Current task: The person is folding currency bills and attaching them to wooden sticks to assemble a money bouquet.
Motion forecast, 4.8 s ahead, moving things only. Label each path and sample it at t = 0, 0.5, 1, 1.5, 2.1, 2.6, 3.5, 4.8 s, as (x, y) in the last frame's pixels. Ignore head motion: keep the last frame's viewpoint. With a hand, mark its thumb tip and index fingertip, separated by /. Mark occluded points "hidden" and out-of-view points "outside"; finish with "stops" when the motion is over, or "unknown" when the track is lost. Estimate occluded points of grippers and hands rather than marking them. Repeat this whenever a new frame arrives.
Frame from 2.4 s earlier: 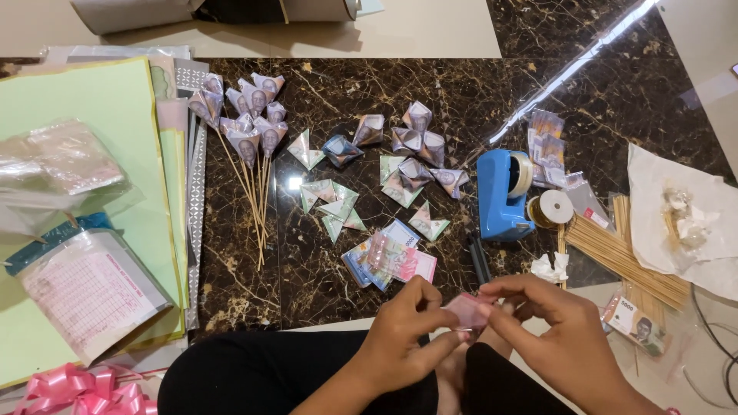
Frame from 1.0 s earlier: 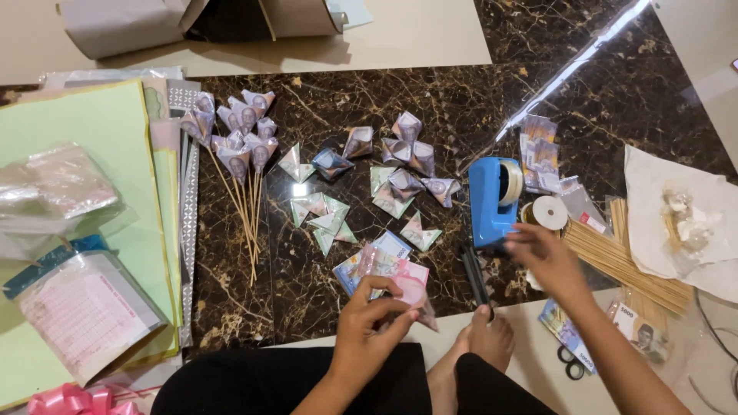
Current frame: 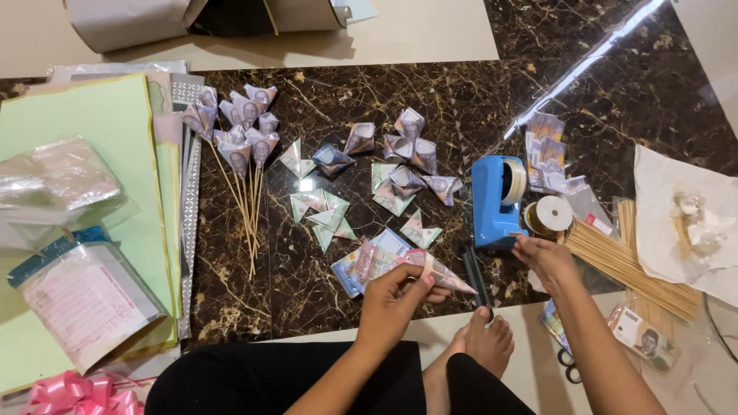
pink banknote: (438, 272) (425, 274) (422, 276) (417, 282) (424, 286) (436, 297) (294, 254) (297, 258)
pink banknote: (378, 263) (378, 263) (378, 263) (378, 263) (378, 263) (378, 263) (389, 263) (386, 290)
left hand: (430, 282)/(437, 281) (415, 283)/(422, 284) (411, 282)/(417, 290) (420, 291)/(429, 291) (417, 293)/(426, 297) (440, 312)/(438, 311) (302, 264)/(286, 242) (364, 272)/(377, 266)
right hand: (526, 240)/(521, 242) (517, 244)/(516, 244) (512, 254)/(508, 253) (435, 286)/(430, 287) (430, 297)/(431, 268) (449, 280)/(439, 267) (416, 272)/(433, 248) (418, 331)/(413, 317)

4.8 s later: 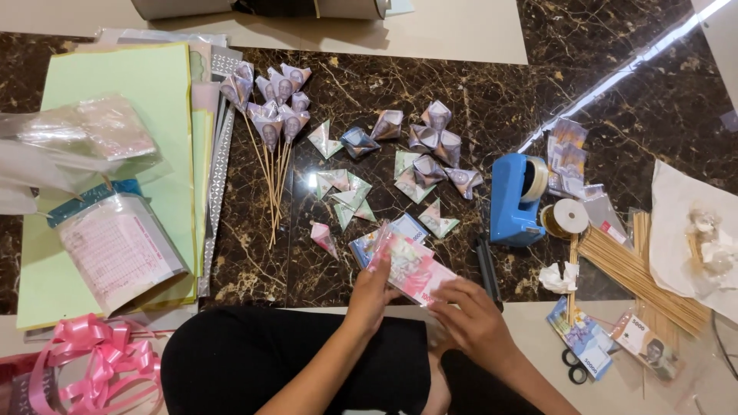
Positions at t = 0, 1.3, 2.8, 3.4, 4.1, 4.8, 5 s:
pink banknote: (415, 269) (429, 286) (439, 301) (433, 287) (433, 287) (445, 301) (456, 296)
left hand: (387, 257)/(399, 255) (415, 300)/(389, 236) (444, 319)/(445, 292) (428, 298)/(426, 279) (429, 298)/(428, 277) (444, 321)/(445, 292) (444, 322)/(449, 290)
right hand: (435, 318)/(433, 303) (457, 314)/(445, 296) (458, 312)/(455, 305) (460, 307)/(455, 295) (449, 313)/(446, 304) (461, 300)/(460, 270) (458, 303)/(462, 264)

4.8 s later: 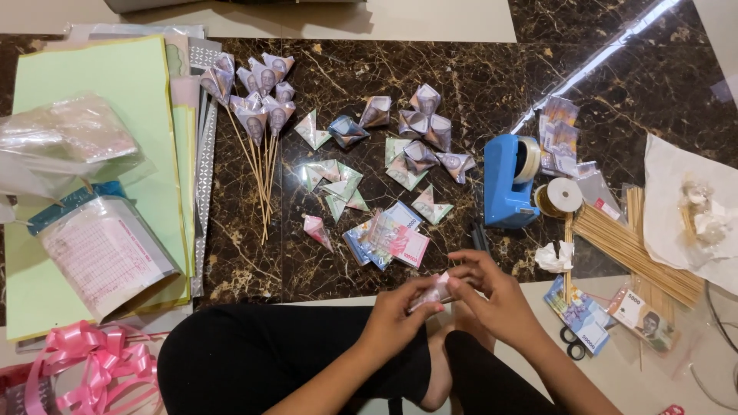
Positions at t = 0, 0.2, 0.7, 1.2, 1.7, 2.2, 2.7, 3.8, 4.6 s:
pink banknote: (434, 292) (444, 286) (446, 285) (443, 309) (418, 271) (407, 262) stops
left hand: (437, 311)/(437, 282) (437, 312)/(440, 279) (437, 311)/(440, 273) (441, 321)/(443, 306) (417, 288)/(425, 268) (414, 280)/(411, 275) (410, 274)/(406, 272) (401, 264)/(401, 264) (408, 269)/(410, 267)
right hand: (453, 289)/(451, 257) (450, 292)/(453, 252) (453, 297)/(453, 251) (458, 319)/(444, 294) (449, 306)/(425, 277) (520, 224)/(537, 211) (528, 203)/(535, 203) (514, 232)/(514, 234) (413, 265)/(415, 258)

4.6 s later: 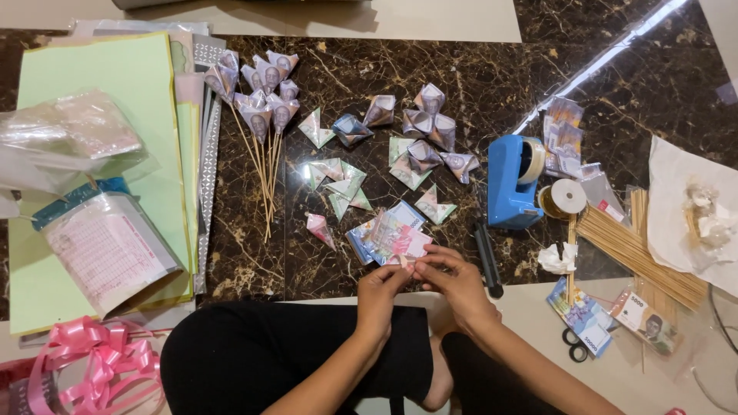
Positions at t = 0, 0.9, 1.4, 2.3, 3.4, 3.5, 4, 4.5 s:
pink banknote: (408, 265) (415, 269) (431, 281) (315, 224) (318, 232) stops
pink banknote: (400, 239) (400, 239) (400, 239) (400, 239) (427, 239) (426, 241) (427, 251) (429, 251)
left hand: (410, 271)/(412, 269) (410, 271)/(412, 272) (424, 285)/(420, 286) (315, 218)/(303, 200) (384, 235)/(380, 235) (381, 237)/(388, 231) (389, 239)/(392, 226) (398, 249)/(410, 220)
right hand: (416, 267)/(418, 259) (413, 280)/(414, 261) (430, 269)/(421, 267) (425, 279)/(413, 277) (452, 273)/(455, 252) (451, 276)/(451, 259) (449, 293)/(435, 273) (444, 302)/(433, 282)

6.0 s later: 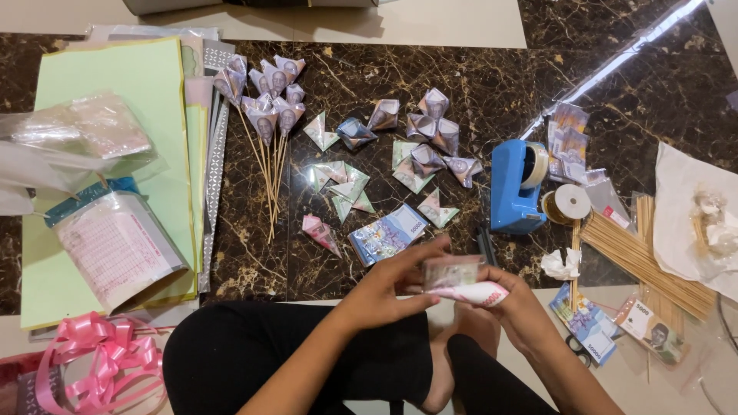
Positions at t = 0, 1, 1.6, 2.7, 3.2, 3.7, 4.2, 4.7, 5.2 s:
left hand: (429, 303)/(444, 241) (458, 315)/(453, 247) (458, 317)/(478, 288) (452, 306)/(462, 279) (450, 304)/(457, 271) (453, 311)/(461, 260) (455, 315)/(464, 286) (468, 315)/(465, 283) (462, 314)/(473, 280)
right hand: (476, 295)/(472, 285) (483, 286)/(477, 282) (481, 297)/(481, 292) (485, 290)/(478, 286) (476, 303)/(476, 278) (466, 310)/(475, 280) (458, 309)/(477, 269) (485, 306)/(482, 260) (467, 328)/(477, 289)

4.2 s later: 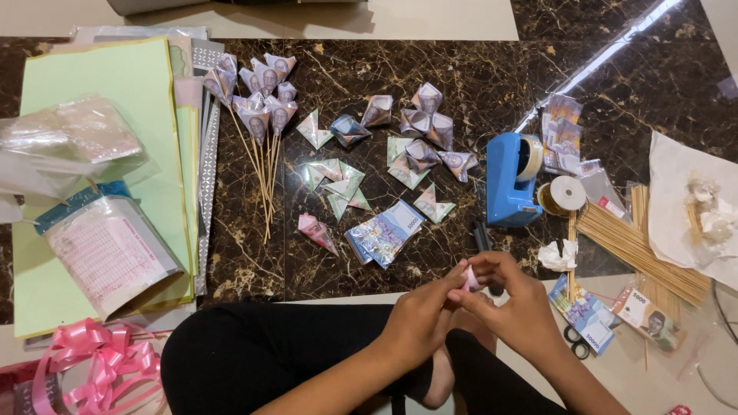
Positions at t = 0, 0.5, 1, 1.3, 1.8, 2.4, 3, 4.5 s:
pink banknote: (467, 280) (468, 277) (464, 283) (459, 282) (447, 276) (445, 277) (430, 261) (420, 253)
left hand: (451, 308)/(459, 279) (464, 308)/(460, 276) (458, 307)/(468, 272) (450, 310)/(458, 289) (443, 293)/(440, 289) (446, 298)/(447, 294) (429, 267)/(430, 267) (403, 255)/(407, 254)
right hand: (454, 302)/(472, 262) (481, 298)/(477, 253) (464, 321)/(473, 282) (464, 320)/(469, 287) (460, 318)/(462, 273) (459, 311)/(460, 281) (534, 206)/(538, 205) (537, 233)/(536, 234)

